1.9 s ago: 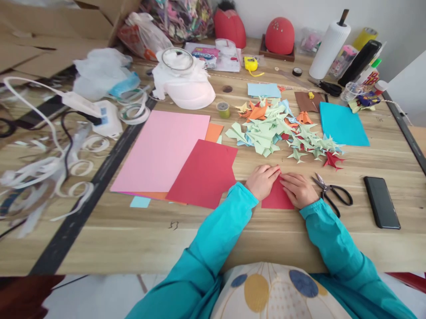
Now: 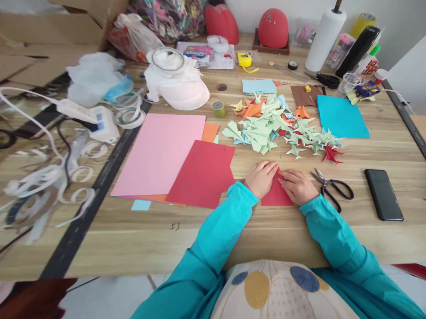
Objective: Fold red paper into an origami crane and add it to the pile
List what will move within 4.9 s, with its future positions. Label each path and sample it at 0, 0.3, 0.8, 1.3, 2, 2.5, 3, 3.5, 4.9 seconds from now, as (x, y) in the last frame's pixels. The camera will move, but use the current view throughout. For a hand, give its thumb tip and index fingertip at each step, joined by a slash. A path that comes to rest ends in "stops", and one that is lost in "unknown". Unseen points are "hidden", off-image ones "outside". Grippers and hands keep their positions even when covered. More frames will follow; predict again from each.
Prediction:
right hand: (284, 185)/(276, 182) (284, 185)/(276, 181) (283, 185)/(276, 181) (283, 185)/(276, 180) (281, 179)/(277, 169) (285, 186)/(281, 175) (290, 198)/(290, 187) (277, 191)/(282, 176) (274, 176)/(276, 162)

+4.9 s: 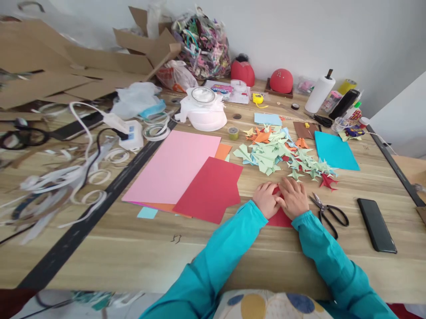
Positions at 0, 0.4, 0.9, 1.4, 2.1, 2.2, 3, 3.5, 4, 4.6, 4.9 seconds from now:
left hand: (281, 200)/(283, 192) (281, 202)/(283, 193) (274, 198)/(275, 192) (270, 196)/(268, 190) (276, 200)/(279, 194) stops
right hand: (276, 197)/(279, 184) (277, 198)/(279, 183) (281, 196)/(279, 184) (281, 196)/(277, 190) (280, 196)/(275, 194) (280, 195)/(276, 194) (281, 193)/(277, 191) (281, 193)/(277, 190) (282, 194)/(276, 186) (282, 194)/(276, 185) (282, 193)/(279, 182)

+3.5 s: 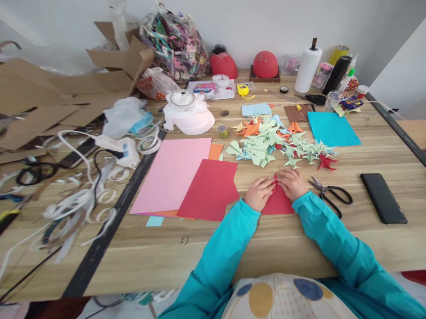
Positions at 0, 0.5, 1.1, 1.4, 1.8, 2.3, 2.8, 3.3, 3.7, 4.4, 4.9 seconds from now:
right hand: (279, 182)/(275, 180) (280, 183)/(273, 176) (280, 182)/(273, 174) (279, 182)/(275, 171) (280, 182)/(275, 172) (280, 182)/(275, 170) (280, 182)/(273, 173) stops

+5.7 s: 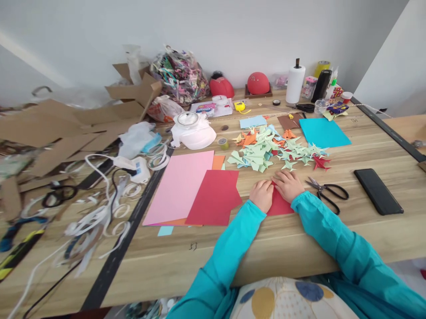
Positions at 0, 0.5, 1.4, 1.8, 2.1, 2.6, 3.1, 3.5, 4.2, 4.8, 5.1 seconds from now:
small folded red paper: (278, 201) (279, 203) (277, 201) (276, 202) (278, 202) (278, 201) (276, 201) (279, 198) (277, 209) stops
left hand: (272, 190)/(274, 187) (272, 190)/(275, 187) (266, 212)/(271, 206) (262, 208)/(267, 204) (274, 188)/(274, 187) (268, 208)/(270, 206) (265, 216)/(265, 217) (281, 191)/(276, 185) (283, 195)/(278, 201) stops
right hand: (276, 186)/(271, 178) (276, 185)/(272, 179) (276, 185)/(272, 179) (276, 185)/(272, 179) (276, 185)/(273, 179) (276, 184)/(272, 177) (276, 185)/(272, 177) (279, 180)/(277, 171) (275, 187)/(282, 190) (278, 183)/(286, 189) (274, 190)/(281, 192)

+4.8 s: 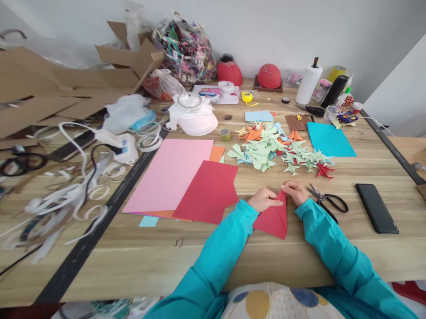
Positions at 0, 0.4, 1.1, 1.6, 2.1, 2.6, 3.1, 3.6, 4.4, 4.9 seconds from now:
small folded red paper: (275, 216) (276, 218) (277, 218) (276, 218) (277, 217) (275, 218) (281, 216) (284, 219) (278, 205) (268, 196)
left hand: (285, 204)/(275, 208) (285, 203)/(275, 208) (279, 197)/(270, 204) (278, 200)/(269, 206) (284, 200)/(276, 208) (284, 200)/(280, 208) (280, 190)/(277, 195) (283, 191)/(278, 198) (266, 180)/(265, 185) (252, 173)/(251, 176)
right hand: (281, 187)/(287, 194) (275, 194)/(282, 196) (275, 195)/(284, 198) (278, 191)/(285, 195) (278, 192)/(285, 196) (282, 184)/(285, 193) (280, 193)/(284, 197) (278, 195)/(284, 201) (282, 196)/(286, 201) (290, 188)/(293, 196)

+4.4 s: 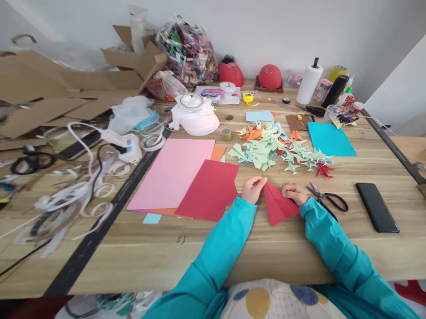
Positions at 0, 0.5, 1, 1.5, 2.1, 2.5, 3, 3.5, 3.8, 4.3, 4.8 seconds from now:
small folded red paper: (278, 204) (268, 194) (276, 205) (278, 195) (277, 181) stops
left hand: (267, 178)/(266, 184) (253, 171)/(252, 175) (266, 178)/(264, 186) (273, 187)/(270, 186) (270, 186)/(274, 188) (267, 194)/(271, 191) (270, 190)/(270, 191) (269, 187)/(267, 190) stops
right hand: (282, 194)/(286, 199) (290, 187)/(293, 194) (276, 193)/(279, 199) (281, 185)/(280, 188) (287, 186)/(281, 186) (282, 194)/(277, 191) (279, 190)/(282, 192) (279, 184)/(282, 190) stops

